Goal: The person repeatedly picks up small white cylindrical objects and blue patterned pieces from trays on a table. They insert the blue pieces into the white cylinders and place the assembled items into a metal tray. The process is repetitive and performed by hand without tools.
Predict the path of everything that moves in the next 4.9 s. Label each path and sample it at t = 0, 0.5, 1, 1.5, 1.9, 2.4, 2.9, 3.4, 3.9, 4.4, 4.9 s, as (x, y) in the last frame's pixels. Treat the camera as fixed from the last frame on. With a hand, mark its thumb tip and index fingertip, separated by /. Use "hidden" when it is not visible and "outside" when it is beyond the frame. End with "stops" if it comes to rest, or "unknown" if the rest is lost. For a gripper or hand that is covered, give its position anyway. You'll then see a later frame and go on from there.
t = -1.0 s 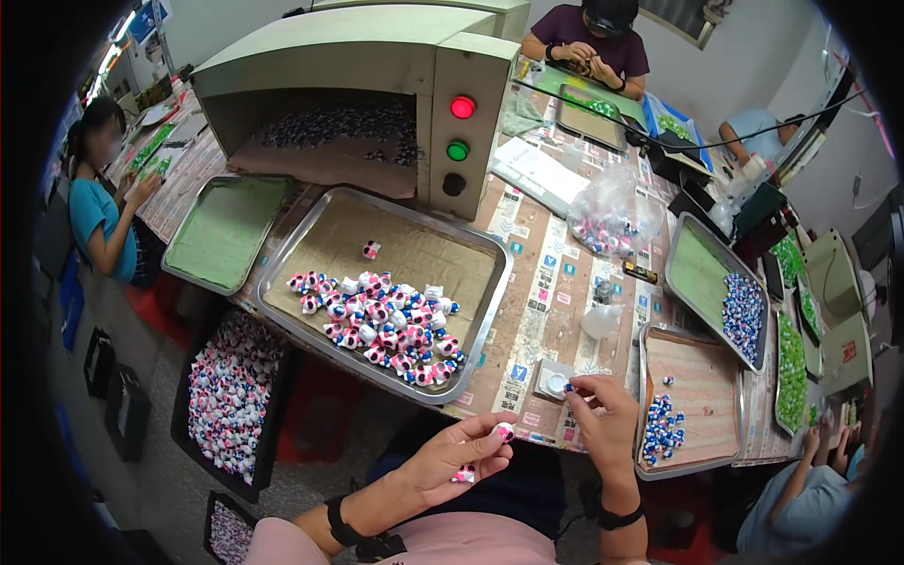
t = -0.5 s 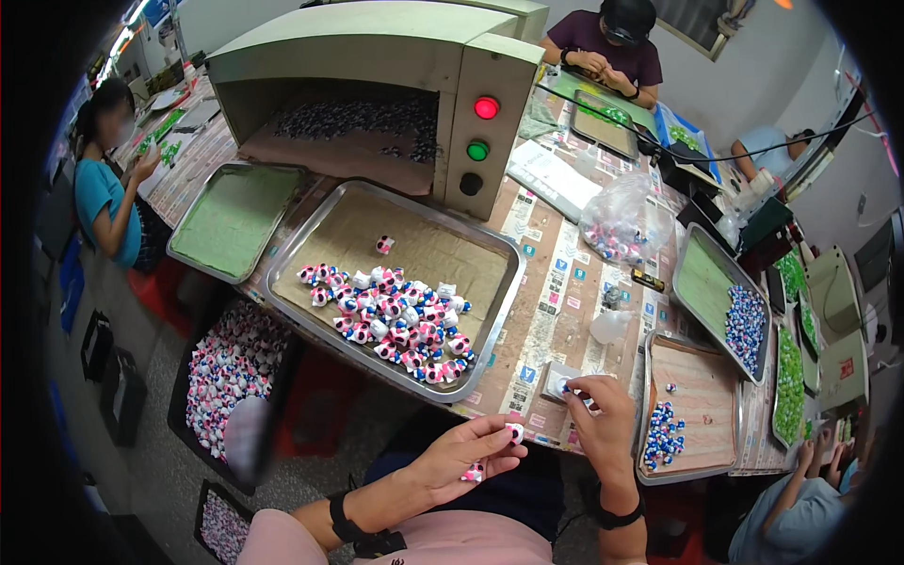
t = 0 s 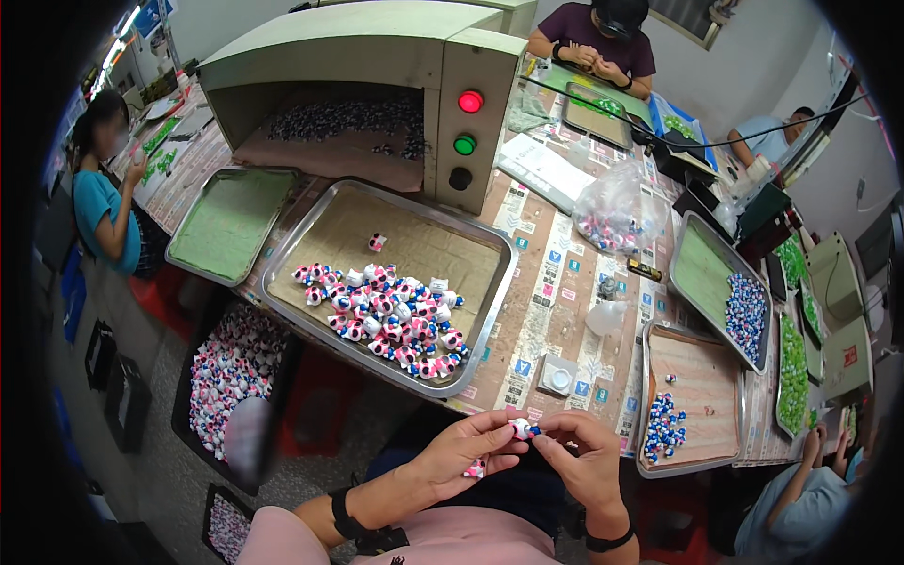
white and pink toy head: (520, 427) (520, 435) (379, 303) hidden hidden hidden hidden hidden hidden hidden hidden
white and pink toy head: (475, 469) (474, 470) (468, 448) (462, 422) (456, 398) (488, 408) (498, 417) (513, 418) (515, 427) (419, 355) hidden
small blue patterned piece: (670, 379) (670, 379) (671, 379) (638, 397) (602, 415) (578, 399) (561, 377) (545, 412) (526, 430) hidden hidden
white and pink toy head: hidden hidden hidden hidden (439, 437) (461, 447) (462, 457) (473, 460) (473, 466) hidden hidden
left hand: (504, 428)/(521, 414) (511, 435)/(525, 426) (377, 314)/(372, 293) (399, 339)/(416, 351) (453, 386)/(469, 380) (467, 389)/(503, 390) (492, 419)/(511, 403) (502, 423)/(519, 406) (507, 431)/(521, 416) (422, 359)/(425, 340) (390, 328)/(398, 310)
right hand: (537, 443)/(542, 425) (533, 450)/(537, 432) (676, 388)/(676, 376) (672, 385)/(674, 375) (606, 421)/(606, 411) (581, 407)/(582, 395) (567, 385)/(569, 377) (549, 422)/(553, 407) (529, 440)/(532, 421) (628, 414)/(634, 399) (674, 425)/(678, 413)

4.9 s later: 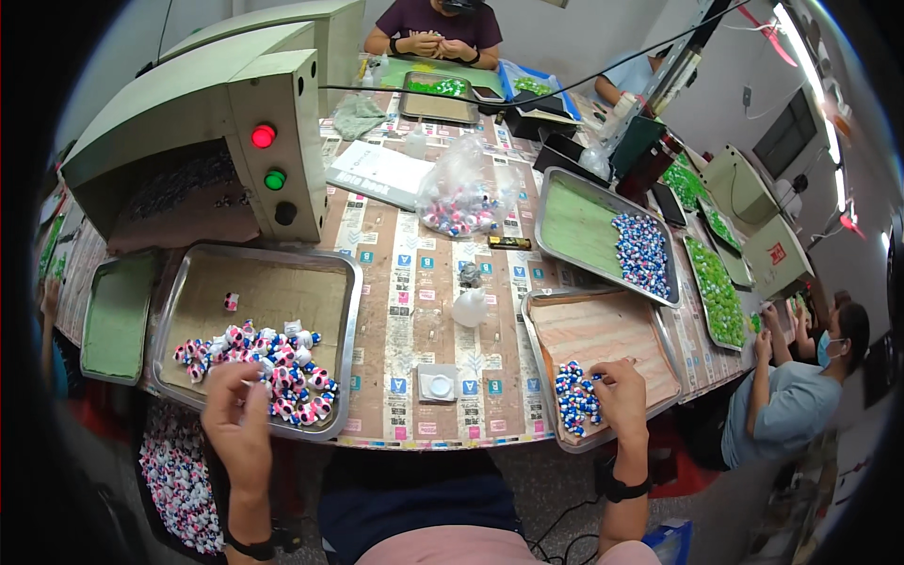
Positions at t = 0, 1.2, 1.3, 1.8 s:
small blue patterned piece: (595, 377) (444, 382) (446, 382) (424, 441)
left hand: (256, 388)/(256, 369) (383, 459)/(397, 435) (386, 459)/(400, 435) (402, 460)/(407, 434)
right hand: (596, 386)/(596, 373) (452, 388)/(451, 379) (455, 388)/(452, 380) (434, 444)/(430, 429)

